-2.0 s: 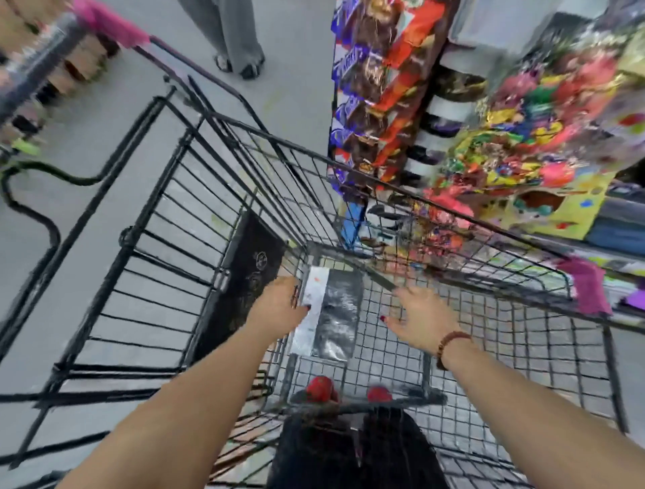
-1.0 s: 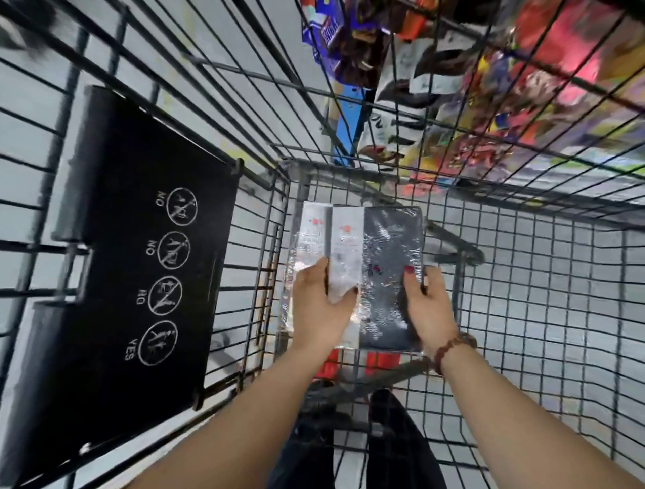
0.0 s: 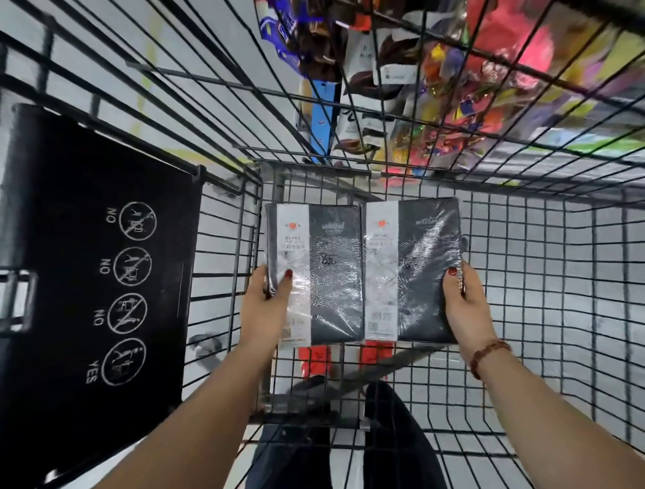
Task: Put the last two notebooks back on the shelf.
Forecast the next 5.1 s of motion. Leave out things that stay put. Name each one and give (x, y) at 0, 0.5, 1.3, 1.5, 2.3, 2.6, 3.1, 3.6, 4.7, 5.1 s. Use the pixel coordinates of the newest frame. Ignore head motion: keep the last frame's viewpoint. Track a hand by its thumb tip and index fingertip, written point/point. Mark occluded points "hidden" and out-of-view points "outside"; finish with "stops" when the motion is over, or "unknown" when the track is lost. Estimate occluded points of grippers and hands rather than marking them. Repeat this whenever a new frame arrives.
black shrink-wrapped notebook with white band: (412, 270) (456, 307) hidden hidden hidden hidden outside outside outside outside
black shrink-wrapped notebook with white band: (315, 273) (332, 293) hidden hidden hidden hidden hidden outside outside outside
right hand: (446, 272)/(450, 255) (519, 306)/(513, 340) unknown

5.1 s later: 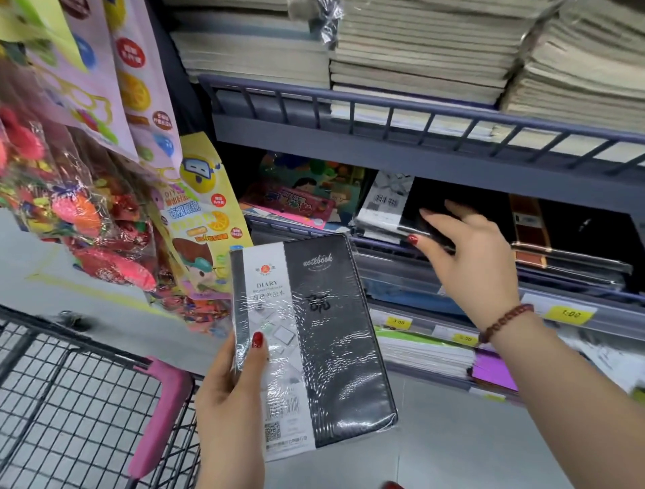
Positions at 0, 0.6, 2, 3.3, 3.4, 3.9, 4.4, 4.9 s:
black shrink-wrapped notebook with white band: (311, 344) (328, 330) (433, 205) (434, 212) stops
left hand: (261, 337)/(249, 318) (274, 323)/(256, 302) (410, 210)/(377, 188) (519, 394)/(484, 290) (620, 457)/(558, 321) unknown
right hand: (417, 237)/(423, 209) (420, 240)/(427, 207) (460, 222)/(476, 183) outside outside unknown

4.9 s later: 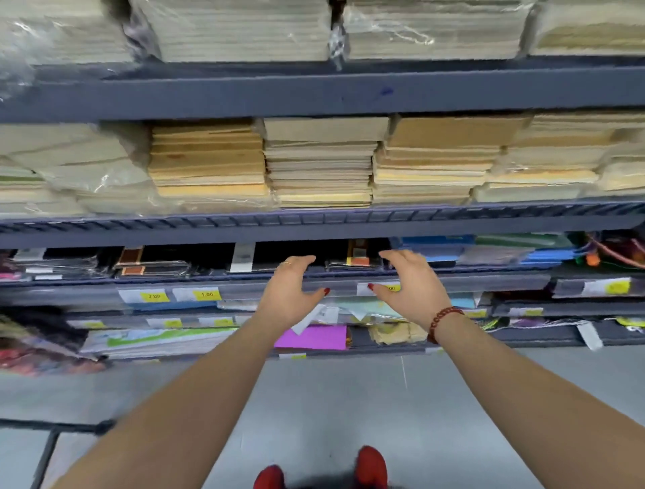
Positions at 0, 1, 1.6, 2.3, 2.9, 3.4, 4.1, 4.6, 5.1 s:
left hand: (327, 285)/(314, 253) (333, 264)/(325, 259) (263, 289)/(250, 262) (19, 325)/(15, 281) (84, 302)/(82, 267) (132, 277)/(128, 265) (134, 267)/(126, 247) (134, 267)/(131, 264) (123, 267)/(123, 258)
right hand: (371, 282)/(381, 250) (372, 262)/(379, 244) (342, 286)/(347, 248) (134, 310)/(157, 258) (153, 294)/(181, 253) (171, 272)/(206, 263) (174, 265)/(212, 236) (179, 267)/(198, 242) (172, 265)/(196, 252)

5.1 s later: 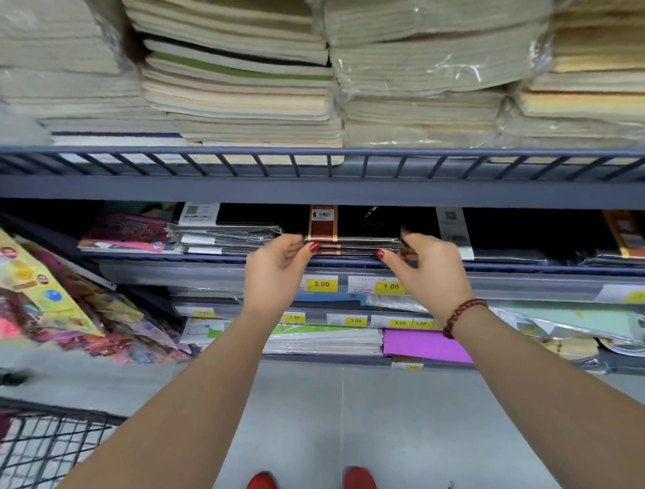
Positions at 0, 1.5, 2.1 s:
left hand: (310, 246)/(301, 235) (185, 223)/(143, 249) (190, 228)/(154, 250)
right hand: (379, 248)/(395, 233) (261, 241)/(269, 256) (268, 234)/(287, 207)

